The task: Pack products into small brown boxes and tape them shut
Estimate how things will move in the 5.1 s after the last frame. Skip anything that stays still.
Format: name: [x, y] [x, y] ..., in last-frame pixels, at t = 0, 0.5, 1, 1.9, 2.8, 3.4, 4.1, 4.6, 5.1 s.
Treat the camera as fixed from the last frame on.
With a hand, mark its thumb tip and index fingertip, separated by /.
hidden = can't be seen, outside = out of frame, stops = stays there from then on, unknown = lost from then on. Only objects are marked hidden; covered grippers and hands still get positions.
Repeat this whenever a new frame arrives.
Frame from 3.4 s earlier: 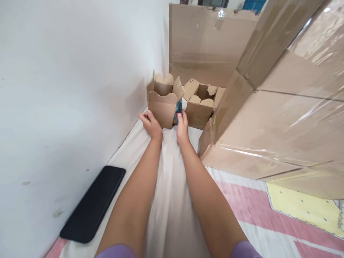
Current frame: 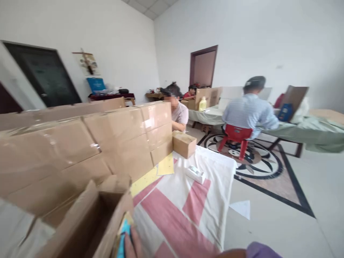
long brown cardboard box: hidden [154, 201] [151, 200] [172, 198] [174, 203] [171, 207] [171, 208] [169, 204] [170, 203]
blue and yellow product pouch: hidden [179, 222] [181, 237] hidden [158, 218] [169, 206] hidden hidden hidden

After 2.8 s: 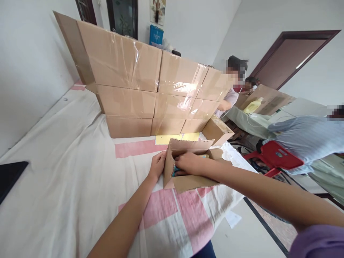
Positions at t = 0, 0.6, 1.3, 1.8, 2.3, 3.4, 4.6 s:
blue and yellow product pouch: [177, 171] [194, 168] hidden hidden hidden hidden hidden
left hand: [167, 152]/[165, 161] [180, 159]/[177, 148] [176, 152]/[178, 155] [189, 182]/[195, 167] [201, 185]/[207, 175] [221, 172]/[215, 154] [229, 174]/[224, 155]
right hand: [175, 173]/[176, 166] [234, 165]/[212, 157] [216, 167]/[210, 160] [215, 165]/[213, 161] [226, 161]/[223, 166] [229, 172]/[229, 178] [241, 179]/[239, 184]

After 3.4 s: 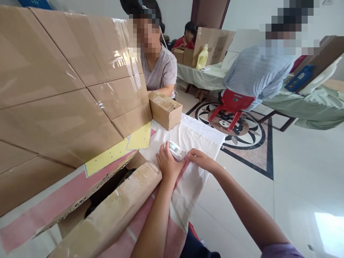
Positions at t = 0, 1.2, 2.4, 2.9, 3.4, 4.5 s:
long brown cardboard box: [107, 211] [107, 211] [109, 209] [103, 211] [103, 210] [117, 200]
strip of clear tape: hidden [191, 160] [41, 245] [85, 215] [91, 211] [101, 207]
left hand: [182, 158]/[167, 142] [186, 160]/[174, 142] [15, 252]/outside [80, 219]/[63, 244] [82, 220]/[73, 235] [84, 233]/[90, 190]
right hand: [187, 156]/[190, 161] [196, 162]/[197, 167] [114, 207]/[108, 183] [113, 200]/[106, 182] [113, 202]/[105, 184] [139, 213]/[145, 157]

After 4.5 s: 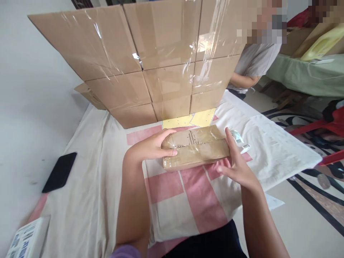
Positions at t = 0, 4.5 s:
long brown cardboard box: [195, 148] [58, 86]
left hand: [177, 153]/[178, 134] [19, 129]/[4, 135]
right hand: [210, 163]/[227, 128] [93, 129]/[97, 126]

